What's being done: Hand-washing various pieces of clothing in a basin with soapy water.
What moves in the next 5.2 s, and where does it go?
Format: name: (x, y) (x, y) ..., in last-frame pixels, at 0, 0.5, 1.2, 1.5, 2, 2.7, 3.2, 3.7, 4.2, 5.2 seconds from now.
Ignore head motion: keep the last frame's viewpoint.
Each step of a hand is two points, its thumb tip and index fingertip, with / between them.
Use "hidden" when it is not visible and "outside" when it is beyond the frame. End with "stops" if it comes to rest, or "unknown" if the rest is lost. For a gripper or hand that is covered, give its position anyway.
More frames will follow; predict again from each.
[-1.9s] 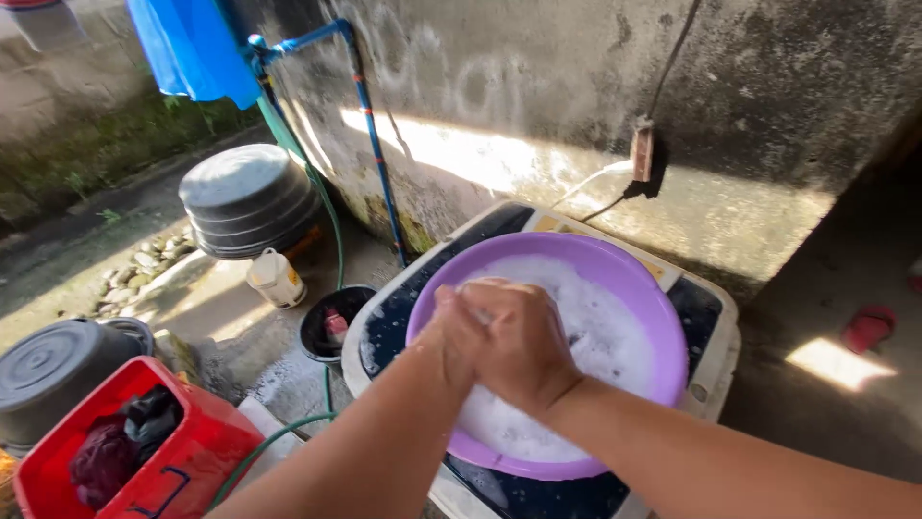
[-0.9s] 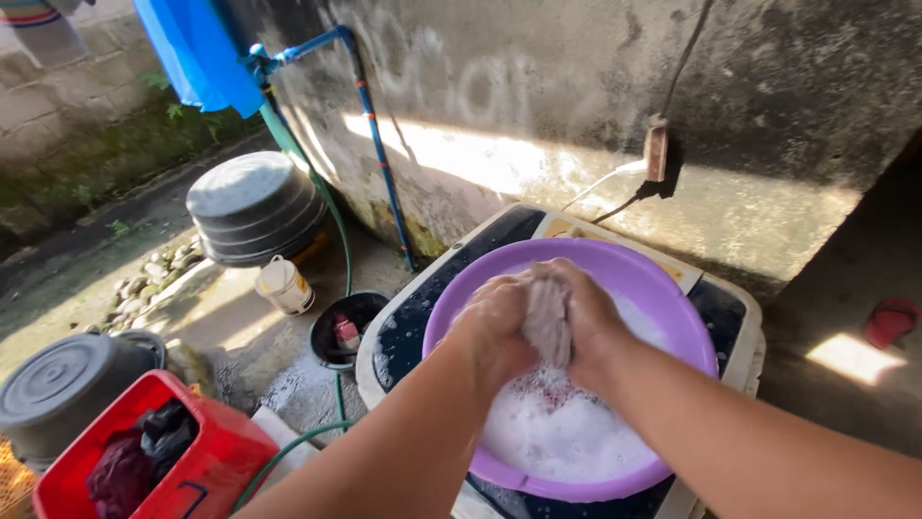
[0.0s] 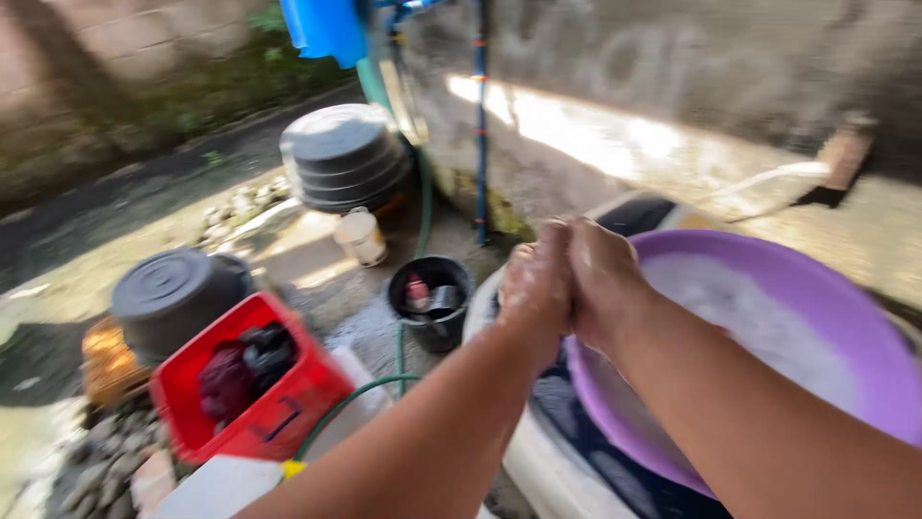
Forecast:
pale grey-pink garment: (386, 348) (260, 364) stops
red garment: hidden hidden hidden (746, 339) (660, 279) (658, 276) (729, 300) (658, 277) (684, 318) (634, 293)
left hand: (555, 217)/(574, 266) (167, 330)/(196, 344) (700, 353)/(685, 321) (808, 278)/(773, 285) (709, 245)/(718, 266) (781, 259)/(815, 286) (712, 217)/(726, 244) (727, 273)/(747, 301) (666, 256)/(698, 280) (686, 273)/(706, 279)
right hand: (554, 217)/(537, 244) (250, 269)/(271, 300) (724, 343)/(718, 323) (744, 381)/(732, 360) (709, 266)/(725, 290) (756, 248)/(748, 277) (753, 290)/(744, 316) (684, 265)/(680, 272) (716, 263)/(703, 276) (674, 246)/(675, 268)

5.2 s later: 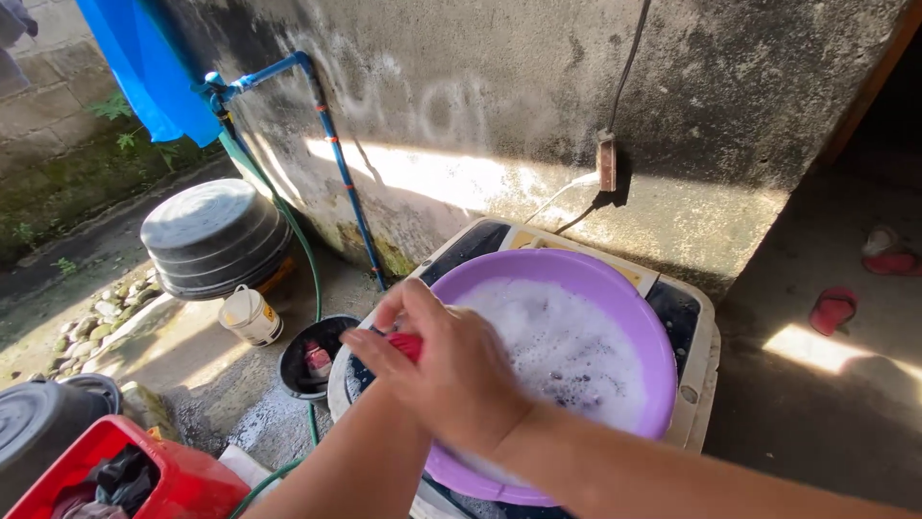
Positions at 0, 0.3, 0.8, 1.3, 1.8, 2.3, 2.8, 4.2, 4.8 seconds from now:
red garment: (405, 346) (468, 309) (418, 323) (489, 349) (486, 348) (494, 372) hidden (417, 373) (507, 361)
left hand: (470, 307)/(488, 308) (500, 321)/(498, 330) (456, 293)/(483, 296) (476, 300)/(485, 316) (497, 314)/(496, 324) (468, 335)/(481, 346) (477, 317)/(484, 326) (480, 323)/(486, 330) (496, 308)/(506, 328)
right hand: (386, 308)/(405, 323) (445, 280)/(462, 322) (370, 300)/(398, 337) (503, 310)/(520, 338) (465, 304)/(475, 312) (508, 332)/(510, 323) (442, 293)/(451, 315) (383, 329)/(405, 343) (499, 285)/(505, 311)

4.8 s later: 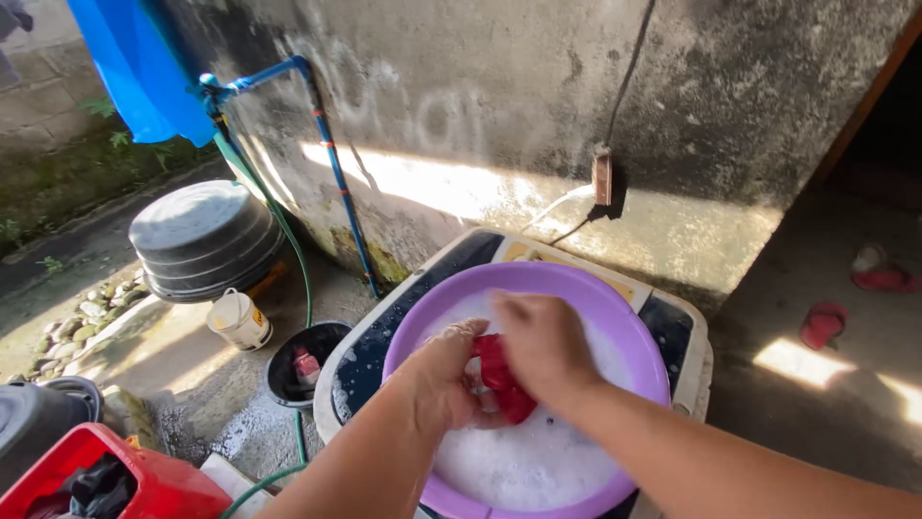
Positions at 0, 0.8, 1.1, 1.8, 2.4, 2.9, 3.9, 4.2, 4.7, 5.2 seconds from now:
red garment: (501, 378) (512, 330) (516, 313) (528, 296) hidden hidden outside stops
left hand: (492, 323)/(501, 343) (506, 300)/(522, 326) (521, 316)/(513, 322) (502, 277)/(479, 284) (540, 283)/(525, 247) (537, 285)/(536, 307) outside outside (388, 369)/(395, 387) (519, 420)/(506, 420)
right hand: (495, 300)/(501, 326) (510, 293)/(483, 312) (537, 298)/(508, 314) (506, 287)/(502, 299) (531, 273)/(494, 274) (534, 296)/(509, 311) outside/(36, 474) (21, 440)/(44, 472) (441, 391)/(458, 392) (553, 395)/(546, 393)

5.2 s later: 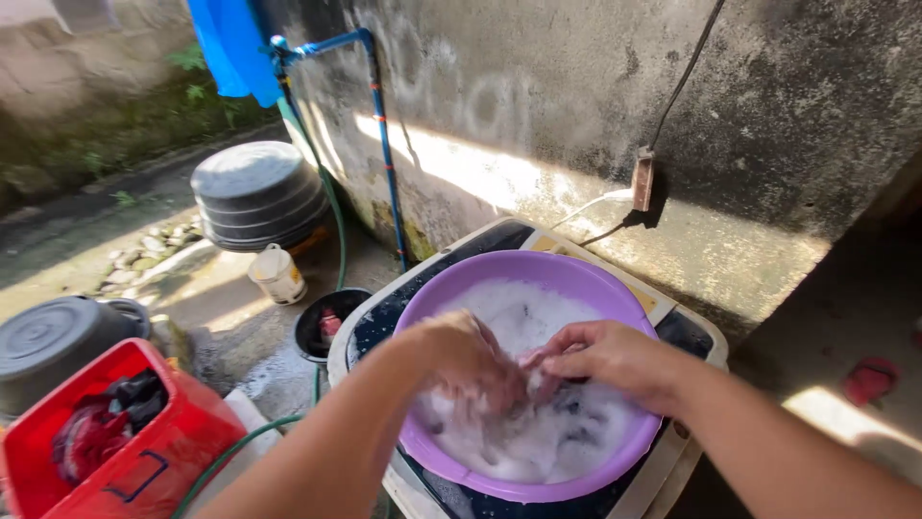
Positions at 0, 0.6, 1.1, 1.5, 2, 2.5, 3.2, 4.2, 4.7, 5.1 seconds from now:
peach underwear: (527, 378) (567, 330) (509, 334) (494, 352) (479, 370) (466, 385) stops
dark purple underwear: hidden hidden hidden (588, 374) (538, 328) (531, 317) (517, 297) (474, 278) (530, 335) (517, 345)
left hand: (509, 385)/(499, 384) (530, 217)/(519, 236) (493, 245)/(500, 247) (532, 314)/(533, 335) (509, 252)/(531, 275) (444, 267)/(428, 287) (440, 231)/(448, 240) (501, 326)/(534, 344) (520, 287)/(546, 302) (490, 303)/(512, 321)
right hand: (546, 367)/(541, 366) (607, 267)/(585, 285) (577, 438)/(546, 396) (534, 320)/(522, 310) (587, 295)/(581, 298) (608, 244)/(606, 264) (570, 287)/(553, 292) (467, 283)/(480, 270) (548, 315)/(554, 309) (399, 397)/(417, 367)

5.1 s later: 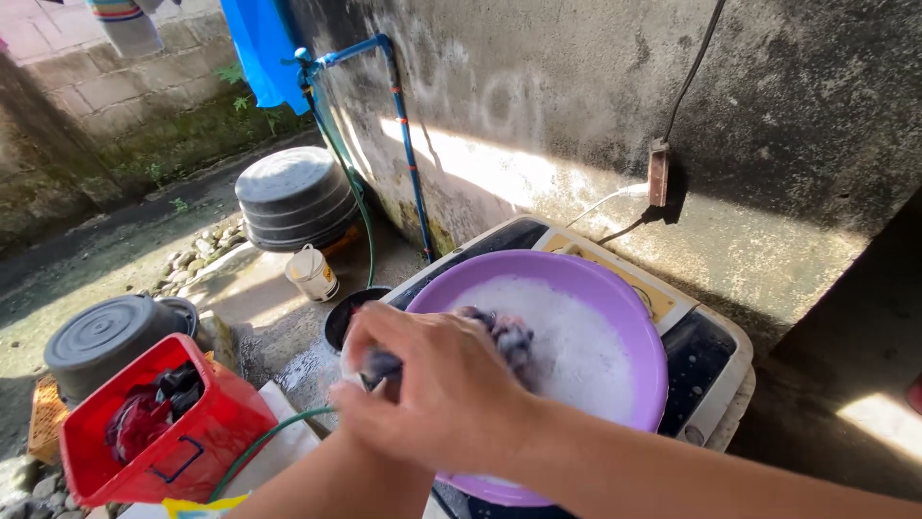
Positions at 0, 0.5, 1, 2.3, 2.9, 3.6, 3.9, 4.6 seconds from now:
dark purple underwear: (490, 343) (488, 360) (473, 363) (455, 331) (500, 372) (473, 333) (487, 278) (476, 289)
left hand: (479, 300)/(500, 318) (463, 324)/(473, 352) (478, 282)/(498, 297) (472, 294)/(485, 306) (444, 288)/(454, 294) (436, 242)/(447, 244) (452, 189)/(462, 176) (445, 207)/(444, 173)
right hand: (343, 391)/(368, 363) (542, 373)/(554, 363) (451, 281)/(461, 293) (402, 322)/(432, 351) (555, 348)/(555, 359) (525, 394)/(555, 392) (470, 468)/(491, 405) (536, 424)/(529, 411)

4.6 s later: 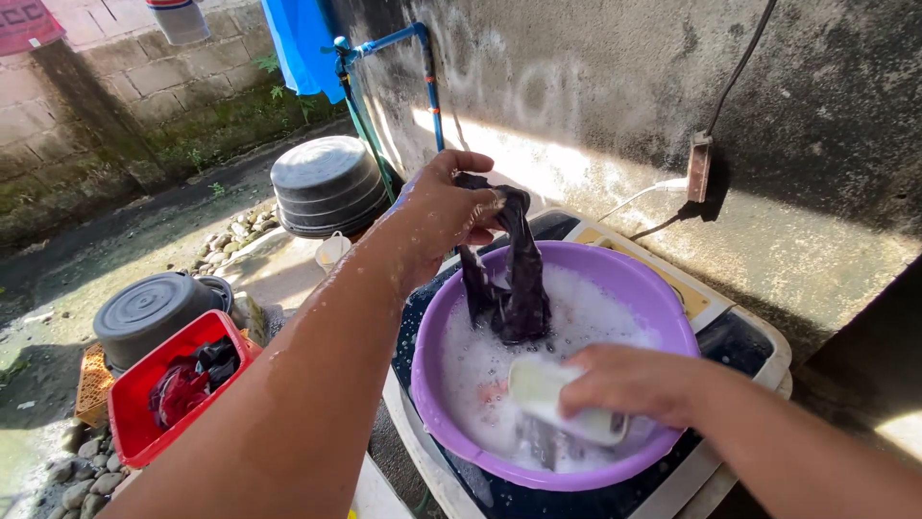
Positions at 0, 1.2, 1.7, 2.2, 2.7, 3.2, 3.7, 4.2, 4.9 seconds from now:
dark purple underwear: (511, 281) (503, 281) (503, 255) (425, 239) (434, 323) (381, 339) (382, 361) (387, 322) (468, 285)
pale green scrub brush: (565, 399) (568, 250) (612, 187) (493, 278) (522, 275) (492, 301) (454, 338) (466, 318) (328, 286)
left hand: (484, 200)/(484, 167) (494, 192)/(499, 172) (427, 158)/(421, 149) (432, 177)/(461, 142) (378, 285)/(387, 290) (348, 291)/(352, 281) (378, 365)/(363, 361) (377, 267)/(392, 281) (410, 259)/(435, 247)
right hand: (568, 416)/(558, 405) (555, 207)/(517, 221) (619, 129)/(570, 156) (480, 236)/(463, 254) (506, 245)/(496, 262) (468, 271)/(468, 281) (414, 318)/(442, 319) (446, 282)/(464, 290) (296, 318)/(316, 281)

